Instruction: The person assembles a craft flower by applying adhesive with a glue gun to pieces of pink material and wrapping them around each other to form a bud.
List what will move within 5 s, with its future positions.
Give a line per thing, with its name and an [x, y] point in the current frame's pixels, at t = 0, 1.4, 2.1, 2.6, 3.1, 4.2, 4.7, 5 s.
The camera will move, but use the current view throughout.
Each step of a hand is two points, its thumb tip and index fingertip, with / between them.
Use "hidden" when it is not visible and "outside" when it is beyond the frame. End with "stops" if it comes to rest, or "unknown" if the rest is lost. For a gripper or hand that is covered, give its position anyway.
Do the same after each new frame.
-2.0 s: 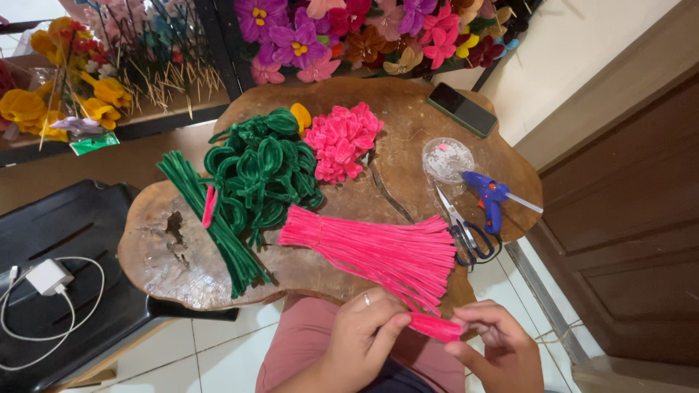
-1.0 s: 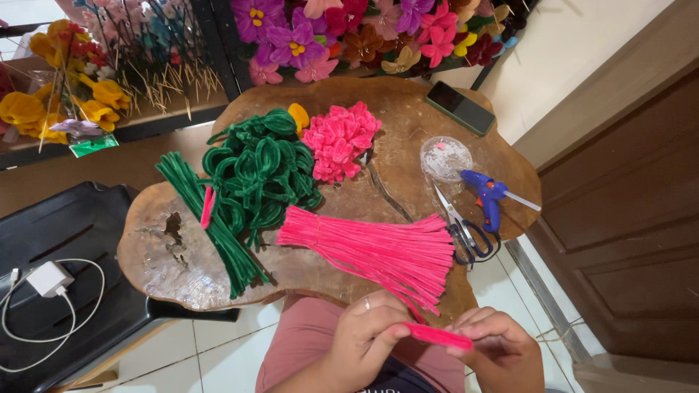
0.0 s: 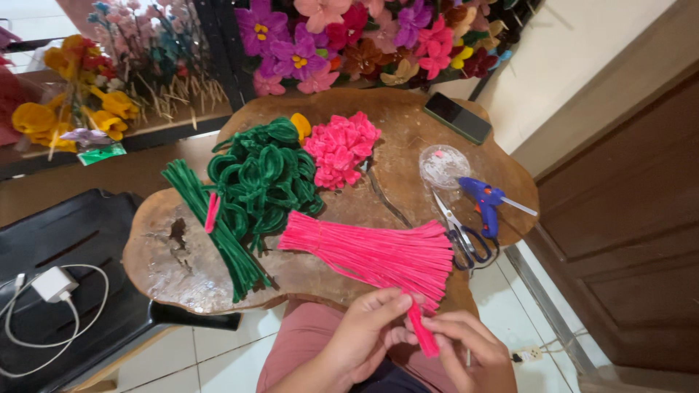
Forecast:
folded pink pipe-cleaner piece: [422, 329] [403, 301] [480, 324] [493, 347] [493, 349] [484, 351] [335, 259] [286, 251]
blue hot glue gun: [485, 198] [499, 182] [566, 263] [627, 338] [623, 338] [625, 341] [576, 202] [487, 198]
left hand: [411, 300]/[422, 302] [399, 291]/[400, 291] [468, 305]/[470, 295] [482, 339]/[476, 322] [483, 341]/[474, 324] [477, 339]/[472, 324] [314, 250]/[312, 241] [263, 241]/[262, 234]
right hand: [438, 334]/[423, 326] [493, 204]/[498, 196] unknown

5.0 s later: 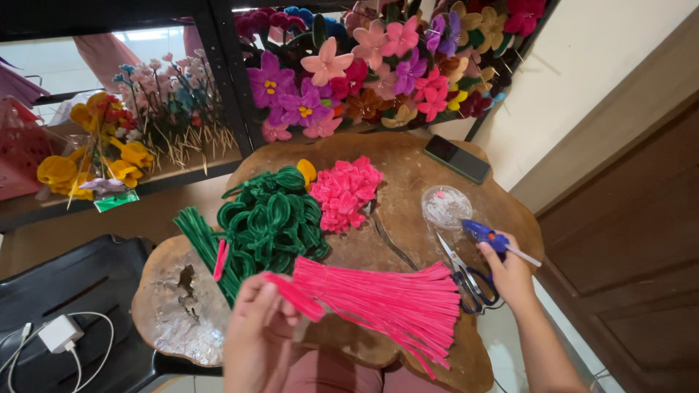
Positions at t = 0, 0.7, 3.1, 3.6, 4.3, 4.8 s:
folded pink pipe-cleaner piece: [295, 297] [382, 322] [450, 318] [464, 352] [493, 379] [485, 371]
left hand: [273, 289]/[272, 281] [364, 307]/[362, 295] [446, 294]/[461, 294] [459, 328]/[470, 326] [487, 380]/[485, 371] [481, 371]/[479, 367]
right hand: [485, 243]/[491, 234] [487, 265]/[496, 248] [460, 369]/[453, 340] [508, 386]/[501, 351] [508, 386]/[512, 376] [502, 381]/[496, 371]

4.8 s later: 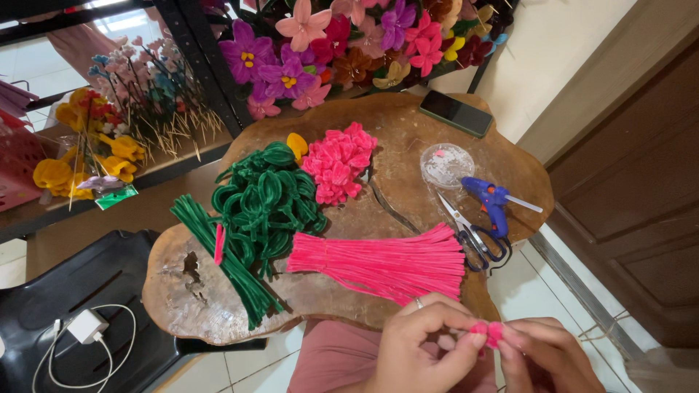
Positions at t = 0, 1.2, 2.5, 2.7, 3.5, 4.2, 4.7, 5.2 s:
folded pink pipe-cleaner piece: [487, 333] [485, 329] [460, 330] [461, 332] [449, 364] [445, 335] [434, 339] [431, 305]
left hand: [481, 334]/[480, 330] [479, 331]/[481, 325] [455, 328]/[455, 324] [456, 331]/[454, 330] [454, 355]/[453, 353] [444, 331]/[433, 337] [435, 346]/[424, 341] [410, 285]/[414, 285]
right hand: [505, 341]/[499, 331] [500, 337]/[491, 330] [463, 328]/[469, 328] [466, 332]/[470, 333] [465, 352]/[464, 343] [453, 331]/[447, 332] [440, 343]/[446, 335] [465, 325]/[463, 323]

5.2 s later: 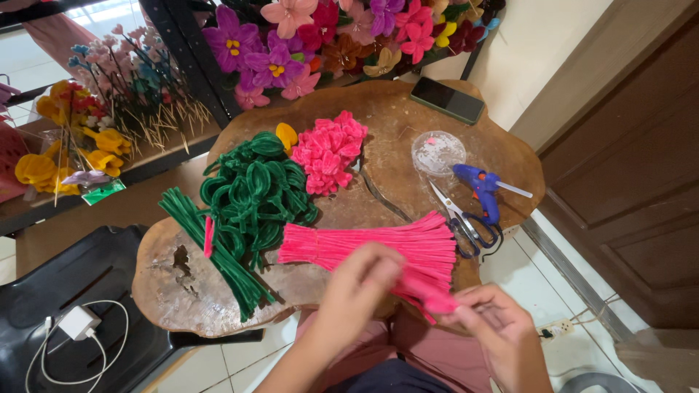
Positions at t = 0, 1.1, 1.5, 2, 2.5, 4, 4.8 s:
folded pink pipe-cleaner piece: [424, 293] [462, 311] [481, 349] [478, 345] [472, 337] [414, 238] [460, 260]
blue hot glue gun: [481, 183] [481, 183] [481, 183] [481, 183] [481, 183] [517, 176] [617, 321]
left hand: [402, 274]/[406, 273] [444, 322]/[444, 329] [457, 356]/[454, 360] [454, 351]/[453, 353] [450, 348]/[446, 347] [417, 264]/[405, 256] [472, 295]/[472, 285]
right hand: [459, 312]/[457, 309] [466, 305]/[455, 302] [485, 332]/[459, 309] [480, 327]/[469, 323] [459, 329]/[466, 321] [516, 197]/[516, 186] [623, 298]/[599, 326]

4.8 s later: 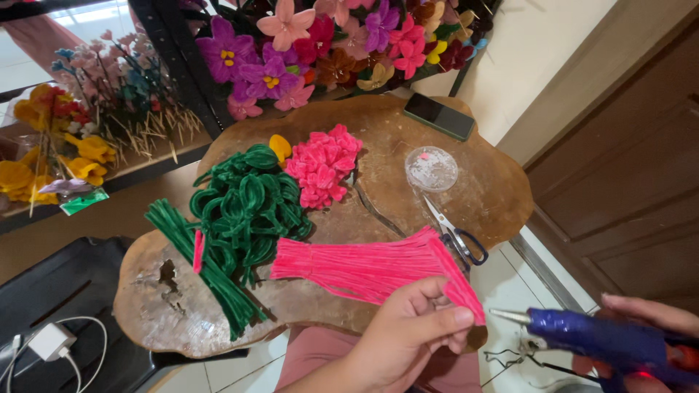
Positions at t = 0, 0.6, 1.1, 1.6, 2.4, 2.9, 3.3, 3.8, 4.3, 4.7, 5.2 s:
folded pink pipe-cleaner piece: [457, 282] [463, 297] [455, 295] [421, 281] [402, 283] [446, 325] [439, 317] [437, 324] [449, 336] [455, 342] [458, 341]
blue hot glue gun: [606, 342] [609, 358] [605, 356] [569, 245] [471, 200] stops
left hand: [469, 317]/[469, 307] [477, 336]/[476, 329] [470, 332]/[469, 325] [438, 311]/[431, 303] [415, 293]/[407, 284] [425, 314]/[423, 300] [431, 320]/[438, 307] [432, 322]/[452, 319] [444, 331]/[466, 333] [448, 334]/[465, 330] [448, 336]/[436, 322]
right hand: [609, 317]/[587, 345] [610, 311]/[602, 380] [602, 314]/[598, 372] [560, 258]/[574, 232] [479, 226]/[492, 212] [452, 345]/[452, 333] [454, 342]/[457, 337] [461, 372]/[456, 344] [459, 381]/[458, 380] [484, 391]/[470, 376] [476, 363]/[476, 349]

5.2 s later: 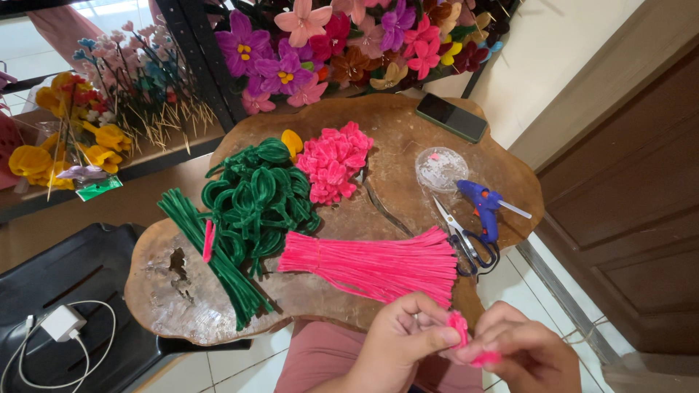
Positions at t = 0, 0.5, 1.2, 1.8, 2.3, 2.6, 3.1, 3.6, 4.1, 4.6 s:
folded pink pipe-cleaner piece: [467, 341] [466, 338] [456, 323] [452, 323] [448, 322] [443, 317] [445, 312] [441, 318] [438, 321] [428, 326]
left hand: [456, 336]/[445, 321] [454, 332]/[435, 320] [453, 329]/[439, 317] [451, 328]/[440, 319] [450, 324]/[439, 321] [445, 320]/[435, 316] [444, 311]/[434, 306] [442, 318]/[431, 314] [441, 320]/[431, 319] [434, 328]/[423, 322]
right hand: [486, 363]/[487, 348] [481, 335]/[486, 328] [463, 327]/[467, 317] [459, 326]/[461, 320] [455, 324]/[455, 315] [452, 319]/[449, 307] [451, 318]/[448, 308] [450, 320]/[450, 315] [448, 319]/[449, 315] [439, 325]/[431, 315]

